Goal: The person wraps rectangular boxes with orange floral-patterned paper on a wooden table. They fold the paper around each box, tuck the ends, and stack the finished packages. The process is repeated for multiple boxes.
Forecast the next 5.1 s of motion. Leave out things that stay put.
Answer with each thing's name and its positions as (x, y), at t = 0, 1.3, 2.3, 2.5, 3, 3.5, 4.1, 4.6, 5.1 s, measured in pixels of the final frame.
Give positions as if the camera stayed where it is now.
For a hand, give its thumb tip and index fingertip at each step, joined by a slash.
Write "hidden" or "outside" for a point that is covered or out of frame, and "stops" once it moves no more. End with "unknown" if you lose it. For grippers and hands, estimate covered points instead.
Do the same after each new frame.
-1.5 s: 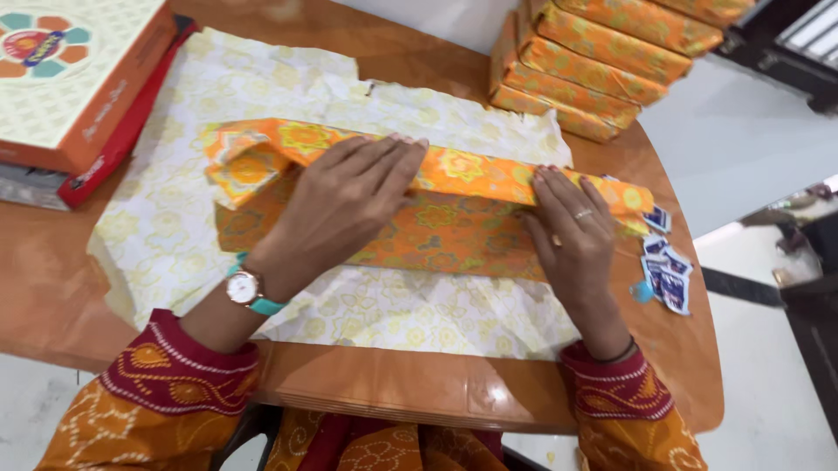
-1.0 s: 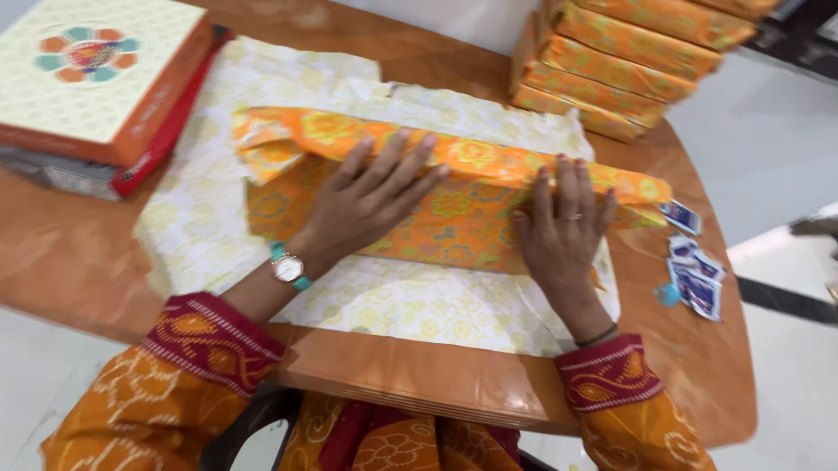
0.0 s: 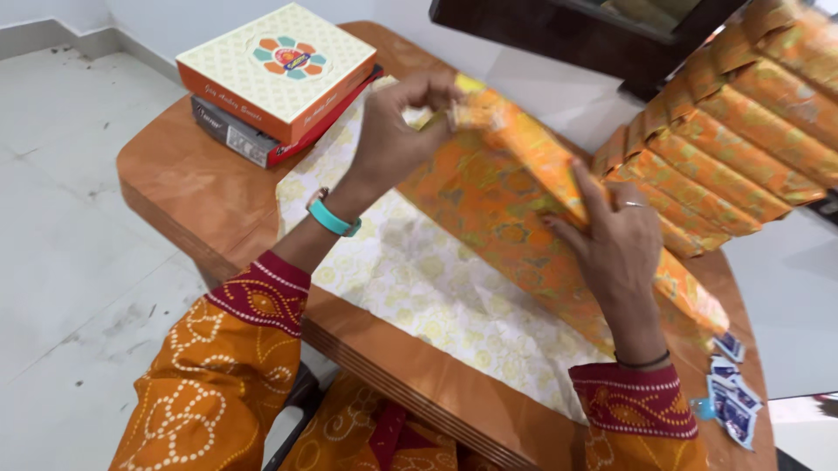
box wrapped in orange floral paper: (530, 216) (621, 211) (626, 214) (623, 213) (599, 225) (590, 236) (584, 232) (584, 228) (584, 236)
right hand: (548, 220)/(578, 160) (680, 238)/(708, 222) (787, 166)/outside (792, 175)/outside (750, 207)/(780, 166) (753, 197)/(721, 184) (738, 193)/(713, 191) (738, 182)/(725, 182) (715, 191)/(721, 160)

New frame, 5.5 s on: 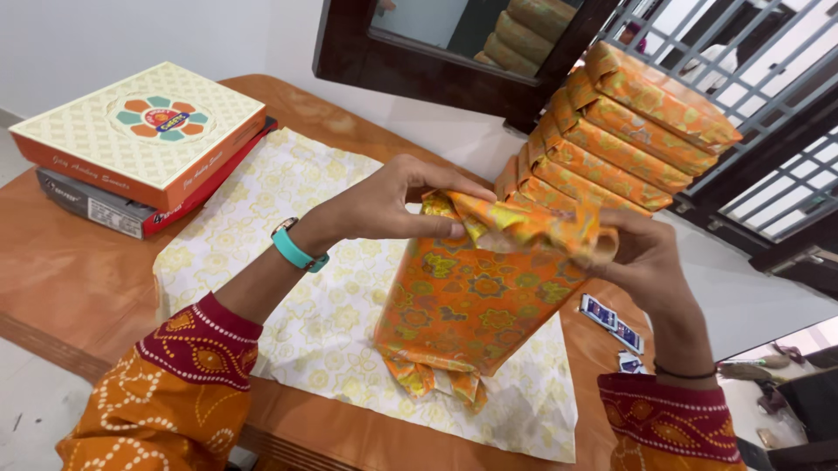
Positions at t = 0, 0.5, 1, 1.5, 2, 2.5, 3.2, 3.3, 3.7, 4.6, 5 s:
box wrapped in orange floral paper: (478, 281) (470, 292) (467, 291) (468, 281) (443, 275) (419, 308) (420, 294) (418, 290) (434, 325) (422, 325) (424, 319)
left hand: (454, 233)/(484, 199) (450, 234)/(479, 238) (478, 250)/(467, 235) (477, 234)/(439, 166) (538, 217)/(537, 170) (507, 328)/(518, 312) (513, 340)/(538, 312) (506, 352)/(520, 335) (440, 403)/(463, 376) (393, 351)/(400, 324) (371, 252)/(366, 243)
right hand: (580, 259)/(582, 222) (581, 248)/(569, 248) (533, 271)/(558, 249) (528, 251)/(545, 219) (554, 295)/(590, 253) (496, 397)/(519, 349) (513, 355)/(527, 325) (513, 352)/(519, 326) (494, 382)/(507, 361) (468, 373)/(478, 351) (486, 303)/(483, 281)

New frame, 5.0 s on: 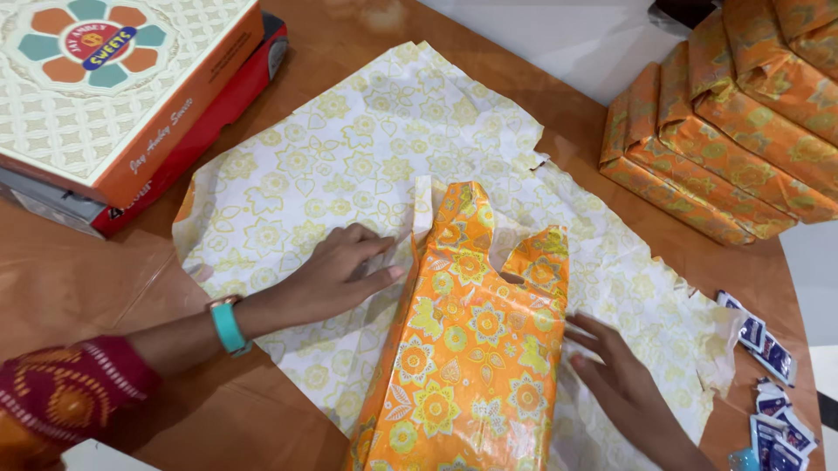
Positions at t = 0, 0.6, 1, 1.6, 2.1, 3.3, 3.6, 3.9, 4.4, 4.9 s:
left hand: (397, 278)/(393, 248) (436, 290)/(446, 229) (432, 284)/(436, 219) (428, 283)/(426, 222) (432, 283)/(436, 224) (467, 263)/(468, 257) (476, 256)/(464, 251) (464, 255)/(463, 210) (444, 256)/(434, 235) (458, 238)/(471, 236)
right hand: (574, 364)/(572, 321) (553, 222)/(557, 198) (449, 203)/(463, 170) (570, 251)/(519, 204) (559, 218)/(560, 207) (548, 287)/(536, 291) (541, 288)/(530, 275) (536, 291)/(530, 254) (532, 282)/(519, 256) (532, 281)/(519, 254)

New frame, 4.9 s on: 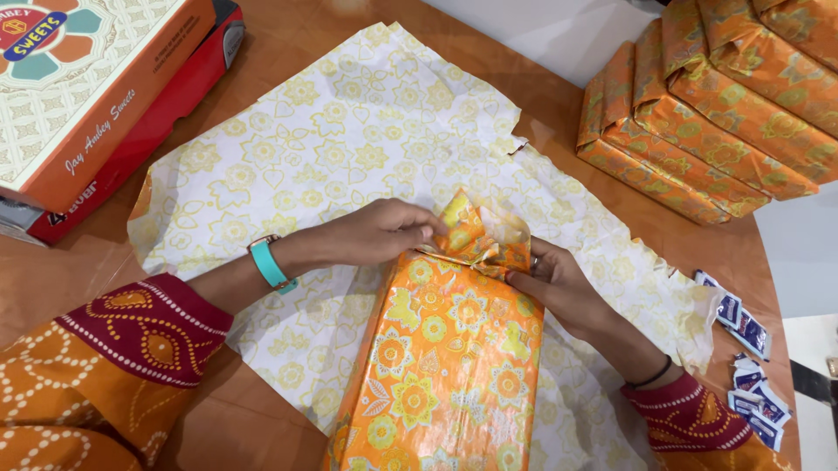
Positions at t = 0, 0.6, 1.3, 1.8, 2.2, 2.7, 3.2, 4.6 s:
box wrapped in orange floral paper: (445, 366) (448, 369) (436, 388) (431, 376) (431, 373) (427, 401) (429, 408) (407, 312)
left hand: (429, 237)/(443, 234) (428, 257)/(449, 240) (390, 291)/(439, 277) (399, 331)/(428, 284) (392, 333)/(380, 256) (429, 381)/(441, 290) outside outside/(189, 455)
right hand: (506, 277)/(492, 250) (506, 280)/(495, 260) (507, 317)/(476, 287) (467, 321)/(455, 275) (451, 343)/(424, 283) (451, 337)/(429, 304) (488, 311)/(424, 294) (600, 349)/(517, 284)

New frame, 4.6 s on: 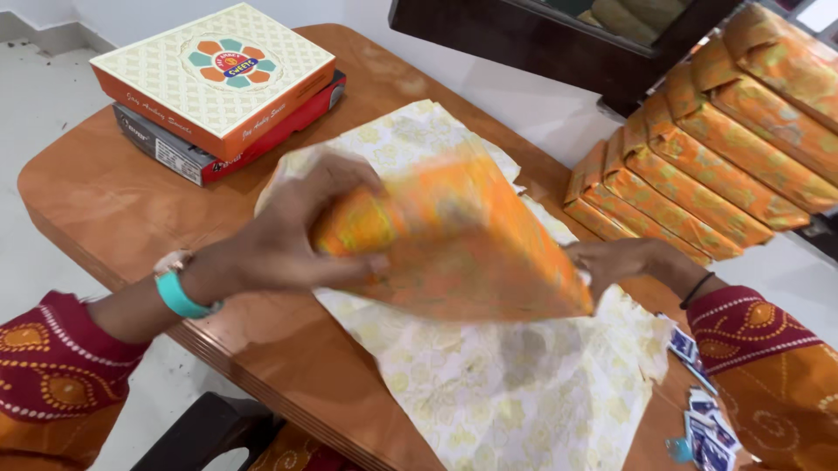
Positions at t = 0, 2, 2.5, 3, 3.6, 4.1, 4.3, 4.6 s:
box wrapped in orange floral paper: (452, 242) outside outside outside outside outside hidden hidden
sheet of orange floral wrapping paper with white underside: (484, 307) (484, 307) (484, 307) (484, 307) (484, 307) (460, 290) (444, 302) (441, 304)
left hand: (364, 272)/(372, 208) outside unknown
right hand: (584, 312)/(526, 267) outside outside outside outside (522, 451)/(557, 396) (536, 440)/(559, 395) (545, 451)/(567, 402)

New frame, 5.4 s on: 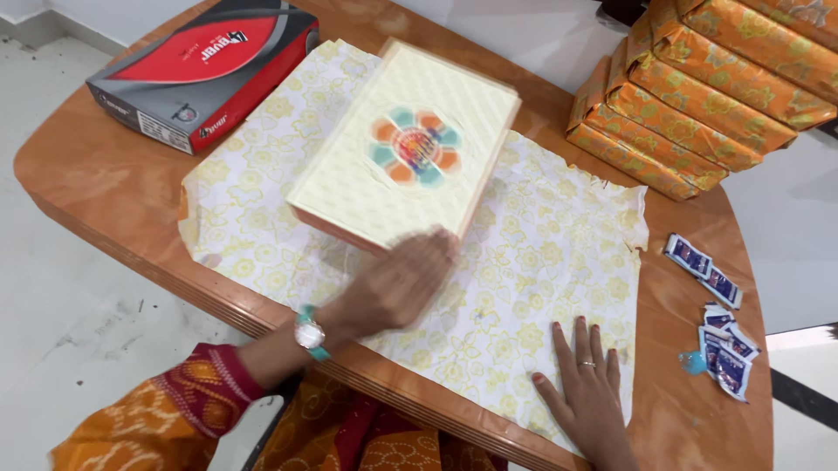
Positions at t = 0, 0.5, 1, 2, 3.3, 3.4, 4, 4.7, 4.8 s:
cream and orange sweets box: (409, 150) (458, 215) (472, 216) (470, 217) (461, 225) (461, 225) hidden hidden hidden
sheet of orange floral wrapping paper with white underside: (419, 242) (419, 242) (419, 242) (419, 242) (470, 259) (485, 253) (488, 274) (495, 286) (487, 298)
left hand: (425, 272)/(440, 245) (404, 289)/(417, 222) (409, 287)/(418, 235) (431, 303)/(438, 249) (314, 175)/(308, 151) (373, 195)/(375, 169) (493, 387)/(493, 380) (409, 256)/(401, 195) (403, 236)/(408, 177)
right hand: (537, 376)/(558, 326) (534, 379)/(556, 328) (534, 379)/(555, 328) (541, 378)/(562, 328) (601, 406)/(634, 407) (600, 405)/(637, 405) (557, 339)/(591, 318) (506, 324)/(533, 309) (483, 326)/(505, 313)

